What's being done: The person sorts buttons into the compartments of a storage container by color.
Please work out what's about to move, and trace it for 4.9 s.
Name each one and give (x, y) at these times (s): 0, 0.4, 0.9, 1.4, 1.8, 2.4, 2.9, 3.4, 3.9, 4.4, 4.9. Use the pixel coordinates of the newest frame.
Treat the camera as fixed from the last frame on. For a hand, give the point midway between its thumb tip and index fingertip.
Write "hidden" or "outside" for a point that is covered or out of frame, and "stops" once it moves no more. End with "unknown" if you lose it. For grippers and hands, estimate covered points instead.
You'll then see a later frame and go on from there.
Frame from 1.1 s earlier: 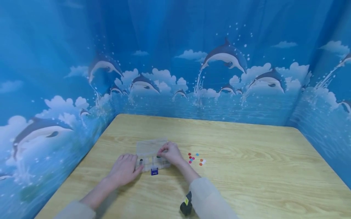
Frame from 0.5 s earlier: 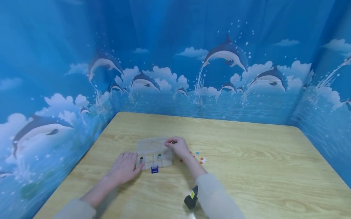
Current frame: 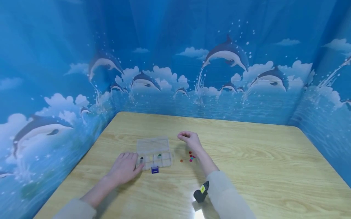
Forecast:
light blue button: (198, 153) (198, 153) (198, 153) (198, 152) (197, 152) (198, 151) (195, 142) (186, 141) (176, 143) (171, 146) (166, 149)
right hand: (178, 136) (188, 137) (196, 145) (197, 150) (197, 151) (198, 150) (195, 141) (186, 141) (176, 142) (171, 145) (166, 148)

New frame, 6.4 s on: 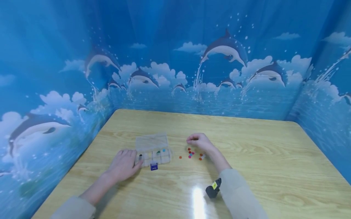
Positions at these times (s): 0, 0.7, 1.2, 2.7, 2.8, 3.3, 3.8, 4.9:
light blue button: (191, 155) (191, 155) (191, 154) (191, 148) (190, 145) (181, 142) (173, 143) (166, 146)
right hand: (187, 141) (191, 152) (190, 154) (191, 148) (190, 146) (182, 142) (173, 143) (165, 146)

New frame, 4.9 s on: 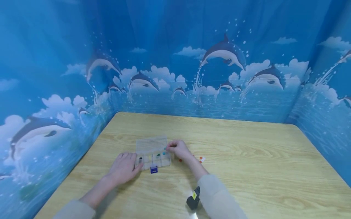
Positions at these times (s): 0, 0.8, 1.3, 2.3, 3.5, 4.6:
right hand: (165, 149) (172, 144) (181, 144) (188, 148) (188, 152) (189, 146)

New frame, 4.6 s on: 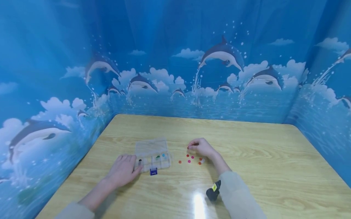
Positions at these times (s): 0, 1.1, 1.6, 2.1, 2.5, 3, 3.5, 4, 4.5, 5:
red button: (188, 148) (185, 145) (182, 146) (178, 147) (176, 149) (172, 151) (169, 154) (166, 158) (166, 162) (166, 162)
right hand: (188, 148) (185, 144) (182, 145) (178, 146) (176, 148) (172, 151) (169, 154) (166, 158) (166, 158) (170, 153)

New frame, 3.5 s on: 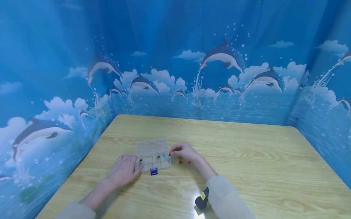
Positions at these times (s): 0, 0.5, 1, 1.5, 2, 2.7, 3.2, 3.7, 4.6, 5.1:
red button: (170, 155) (167, 158) (166, 162) stops
right hand: (169, 154) (167, 158) (167, 158) (171, 154) (179, 150) (188, 147) (188, 151) (187, 155) (187, 157) (188, 152)

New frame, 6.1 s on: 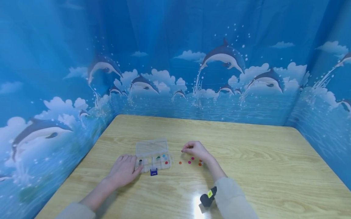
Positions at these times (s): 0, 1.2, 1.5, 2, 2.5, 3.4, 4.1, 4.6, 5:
red button: (182, 151) (171, 156) (169, 157) (167, 160) stops
right hand: (182, 151) (171, 155) (168, 156) (167, 157) (170, 155) (179, 155) (179, 161) stops

